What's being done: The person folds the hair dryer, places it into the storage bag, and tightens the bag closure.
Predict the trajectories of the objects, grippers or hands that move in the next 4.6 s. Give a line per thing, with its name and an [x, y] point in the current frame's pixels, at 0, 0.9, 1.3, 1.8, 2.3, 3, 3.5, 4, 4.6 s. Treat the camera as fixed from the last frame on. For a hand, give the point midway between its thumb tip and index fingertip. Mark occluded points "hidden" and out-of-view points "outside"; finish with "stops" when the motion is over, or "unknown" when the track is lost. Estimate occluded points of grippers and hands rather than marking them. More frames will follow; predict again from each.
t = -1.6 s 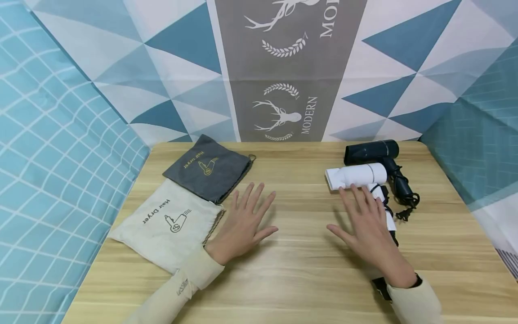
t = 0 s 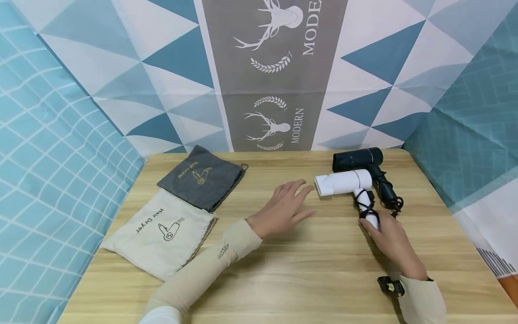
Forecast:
white hair dryer: [353, 185] [354, 185] [353, 186] [352, 187] [352, 188] [351, 186] [351, 185] [349, 186] [339, 186]
left hand: [310, 200] [321, 190] [325, 188] [330, 186] [336, 181] [334, 186] [333, 187] [333, 187] [323, 171]

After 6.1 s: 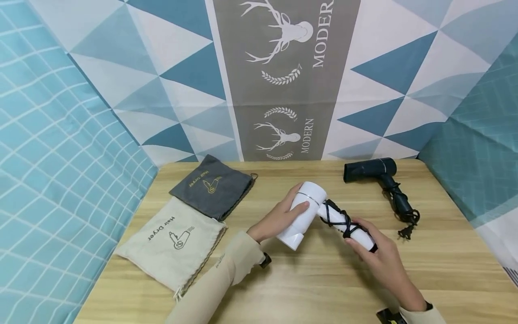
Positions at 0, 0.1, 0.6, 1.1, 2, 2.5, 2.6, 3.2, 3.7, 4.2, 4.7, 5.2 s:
white hair dryer: [311, 212] [309, 214] [295, 226] [285, 236] [269, 232] [271, 233] [271, 233] [273, 234] [275, 235] [275, 236] [277, 237] [279, 239]
left hand: [303, 192] [299, 195] [283, 207] [270, 220] [251, 215] [253, 216] [253, 216] [254, 217] [254, 218] [254, 219] [253, 222] [259, 223]
right hand: [348, 231] [347, 233] [335, 240] [324, 248] [314, 241] [315, 242] [316, 242] [316, 244] [317, 246] [318, 247] [313, 247] [305, 253]

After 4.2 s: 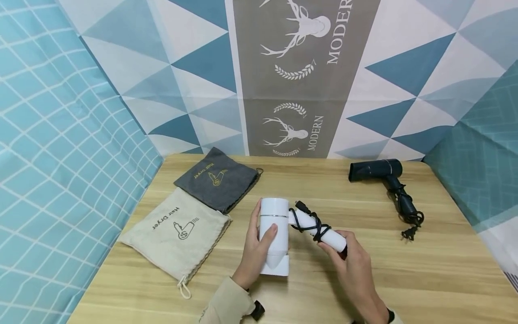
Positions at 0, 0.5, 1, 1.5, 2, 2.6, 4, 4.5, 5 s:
white hair dryer: [283, 230] [285, 232] [287, 234] [284, 239] [284, 240] [285, 241] [298, 233] stops
left hand: [262, 214] [262, 216] [267, 217] [269, 220] [267, 220] [268, 221] [255, 229] [204, 249] [206, 223]
right hand: [325, 243] [320, 243] [312, 249] [310, 250] [307, 247] [304, 250] [310, 245] stops

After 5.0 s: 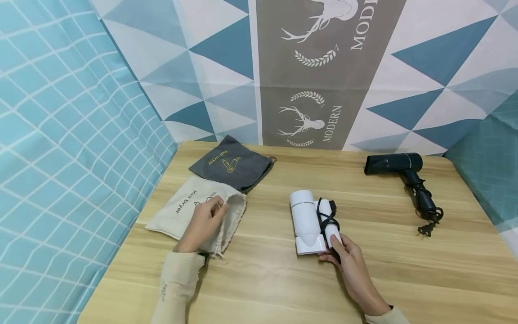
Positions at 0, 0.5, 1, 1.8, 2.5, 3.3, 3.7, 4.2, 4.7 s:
white hair dryer: [312, 224] [311, 225] [297, 236] [274, 250] [266, 259] [272, 255] stops
beige drawstring storage bag: [197, 214] [209, 218] [214, 218] [216, 226] [211, 229] [214, 229] [216, 227] [221, 228] [223, 229]
left hand: [221, 211] [223, 209] [233, 214] [245, 219] [245, 220] [249, 225] [253, 223] [259, 228] [263, 235]
right hand: [326, 236] [324, 237] [312, 242] [288, 253] [281, 260] [288, 252] stops

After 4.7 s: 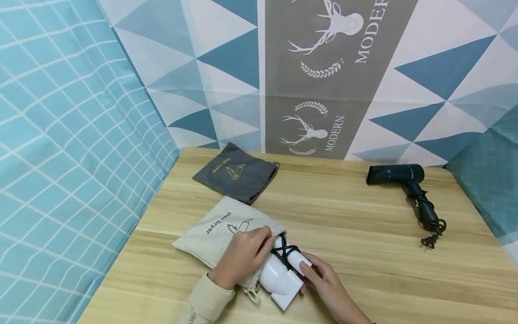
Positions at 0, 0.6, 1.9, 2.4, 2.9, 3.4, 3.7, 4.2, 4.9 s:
white hair dryer: [274, 265] [259, 257] [242, 246] [249, 249] [304, 256] [319, 247] [316, 243] hidden hidden
beige drawstring storage bag: [230, 237] [230, 240] [229, 239] [238, 241] [300, 244] [318, 238] [311, 229] [308, 232] [305, 235]
left hand: [267, 243] [270, 244] [263, 236] [261, 227] [322, 244] [338, 238] [330, 231] [329, 273] [267, 268]
right hand: [293, 261] [278, 251] [255, 241] [256, 243] [314, 251] [326, 258] [320, 263] [325, 287] [329, 281]

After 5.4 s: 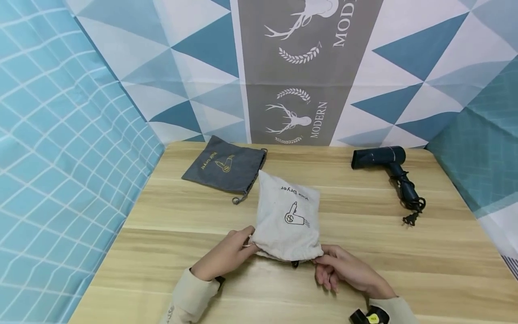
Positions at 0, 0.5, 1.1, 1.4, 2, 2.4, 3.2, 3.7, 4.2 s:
beige drawstring storage bag: [288, 220] [287, 220] [291, 219] [291, 220] [290, 224] [290, 231] [291, 237] stops
left hand: [254, 247] [236, 258] [230, 255] [219, 260] [205, 268] [196, 282] [228, 232] [256, 213] [296, 192]
right hand: [311, 267] [326, 264] [353, 270] [364, 269] [378, 277] [380, 300] [384, 248] [416, 219] [418, 194]

